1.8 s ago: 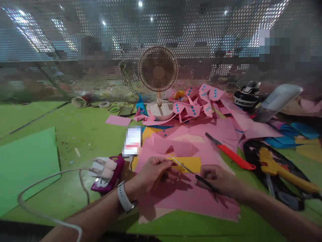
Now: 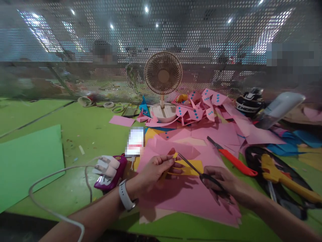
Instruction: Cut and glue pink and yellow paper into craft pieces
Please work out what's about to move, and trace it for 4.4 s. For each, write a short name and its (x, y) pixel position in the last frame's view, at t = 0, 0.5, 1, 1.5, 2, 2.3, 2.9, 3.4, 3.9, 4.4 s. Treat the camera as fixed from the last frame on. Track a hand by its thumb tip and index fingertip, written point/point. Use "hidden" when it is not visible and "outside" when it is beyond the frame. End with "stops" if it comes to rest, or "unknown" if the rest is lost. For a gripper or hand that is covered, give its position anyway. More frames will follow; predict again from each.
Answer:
black-handled scissors: (201, 175) (200, 179) (199, 178) (199, 176) (200, 174) (199, 178) (199, 179) (199, 179) (200, 171) (215, 160)
narrow yellow paper strip: (166, 171) (167, 173) (166, 172) (163, 175) (162, 175) (162, 175) (162, 177) (162, 176) (162, 181) (169, 179)
left hand: (176, 161)/(178, 162) (177, 163)/(179, 165) (177, 162)/(179, 164) (177, 162)/(179, 165) (176, 160)/(178, 164) (176, 160)/(178, 164) (175, 161)/(178, 165) (176, 161)/(179, 165) (180, 168)/(183, 173) (180, 172)/(182, 173)
right hand: (202, 179)/(208, 185) (197, 189)/(206, 187) (197, 190)/(206, 187) (196, 186)/(206, 185) (197, 181)/(206, 184) (196, 186)/(206, 188) (196, 189)/(205, 188) (195, 189)/(205, 188) (198, 178)/(206, 179) (216, 163)/(222, 167)

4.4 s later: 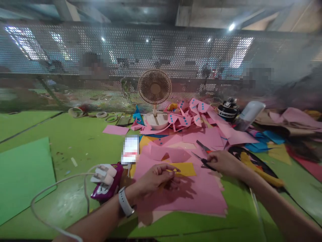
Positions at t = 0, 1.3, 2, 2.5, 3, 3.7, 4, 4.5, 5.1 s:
black-handled scissors: (203, 161) (201, 167) stops
narrow yellow paper strip: (165, 180) (175, 175) (203, 135) hidden hidden (197, 146) stops
folded pink paper piece: (169, 153) (169, 153) (169, 153) (170, 152) (169, 152) (169, 152) (172, 157) (175, 158) (176, 155)
tiny yellow paper cutout: hidden (172, 169) (167, 159) hidden hidden hidden hidden hidden hidden
left hand: (174, 173)/(176, 174) (171, 173)/(174, 167) (169, 162)/(171, 157) (156, 156)/(154, 142) (157, 151)/(151, 140) (154, 150)/(155, 149) unknown
right hand: (205, 163)/(210, 166) (173, 176)/(175, 177) (203, 140)/(201, 140) (183, 151)/(181, 145) (187, 153)/(181, 146) (187, 165)/(180, 157) (193, 157)/(188, 147) (193, 154)/(190, 146) (193, 152)/(189, 145)

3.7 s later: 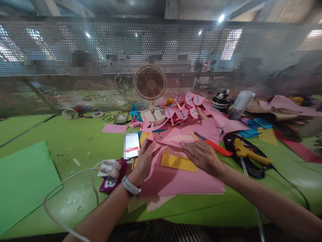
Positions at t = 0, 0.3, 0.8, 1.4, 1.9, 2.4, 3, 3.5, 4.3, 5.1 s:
folded pink paper piece: (170, 141) (173, 145) (176, 146) (176, 144) (175, 141) (177, 149) (175, 149) (174, 146) (174, 149) (167, 147)
yellow hot glue gun: (248, 152) (248, 152) (248, 152) (248, 152) (248, 152) (245, 150) (253, 134) (199, 131) (200, 138) hidden
right hand: (187, 153)/(180, 146) (192, 146)/(187, 137) (192, 143)/(188, 136) (192, 141)/(187, 136) (253, 148)/(248, 139) (253, 156)/(246, 144) (242, 141)/(245, 140) (189, 142)/(191, 138) (192, 145)/(194, 143) unknown

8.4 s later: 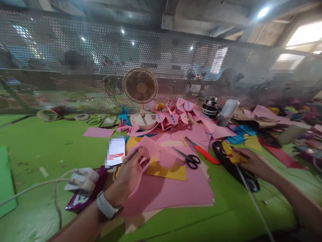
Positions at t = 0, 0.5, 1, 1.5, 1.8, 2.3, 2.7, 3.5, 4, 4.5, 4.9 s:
folded pink paper piece: (157, 152) (148, 142) (147, 143) (147, 143) (147, 143) (147, 143) (147, 143) (146, 150) (147, 149) (142, 147) (142, 147)
yellow hot glue gun: (233, 155) (230, 157) (226, 162) stops
left hand: (144, 150)/(141, 149) (135, 145)/(133, 144) (135, 146)/(132, 146) (136, 147)/(133, 147) (136, 147)/(133, 147) (137, 148)/(134, 148) (138, 149)/(135, 151) (147, 156)/(142, 157) (147, 156)/(143, 156) (141, 153)/(136, 154) (142, 153)/(138, 153)
right hand: (240, 159)/(232, 151) (215, 149)/(213, 148) (161, 159)/(159, 160) (156, 177)/(155, 169) (159, 161)/(158, 157) (163, 151)/(163, 151) (160, 149)/(163, 145) (151, 150)/(150, 153) (151, 152)/(152, 147) (147, 169)/(142, 153) (147, 165)/(143, 150)

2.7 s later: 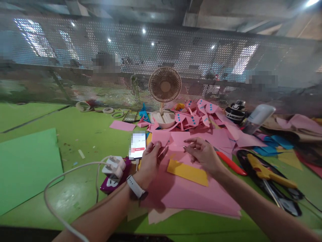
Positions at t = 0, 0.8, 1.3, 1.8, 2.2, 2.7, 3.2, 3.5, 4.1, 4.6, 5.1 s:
folded pink paper piece: (171, 140) (170, 146) (171, 145) (167, 143) (167, 143) (171, 144) (173, 145) (174, 145) (173, 147) stops
left hand: (163, 144)/(159, 146) (170, 152)/(165, 153) (170, 152)/(166, 151) (167, 148)/(161, 148) (167, 148)/(162, 147) (170, 150)/(166, 152) (173, 153)/(170, 155) (173, 153)/(171, 155) (176, 152)/(175, 154) (175, 152)/(174, 155) (175, 152)/(173, 157)
right hand: (185, 147)/(186, 143) (175, 147)/(174, 150) (175, 149)/(175, 144) (171, 164)/(167, 149) (171, 161)/(168, 146) (177, 146)/(175, 137) (177, 148)/(176, 146) (177, 147)/(177, 147) (177, 149)/(176, 149) (177, 149)/(175, 150) (179, 147)/(179, 146)

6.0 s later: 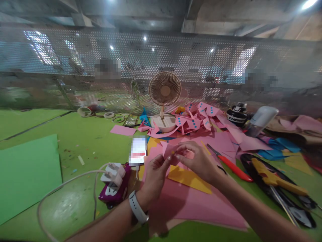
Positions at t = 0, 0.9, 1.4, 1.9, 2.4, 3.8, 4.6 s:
folded pink paper piece: (170, 151) (171, 151) (172, 152) (172, 152) (172, 152) (172, 153) (176, 156)
left hand: (175, 157)/(176, 159) (175, 158)/(177, 160) (175, 159)/(179, 162) (176, 160)/(178, 163) (175, 160)/(178, 164) (176, 160)/(180, 161) (178, 161)/(181, 163)

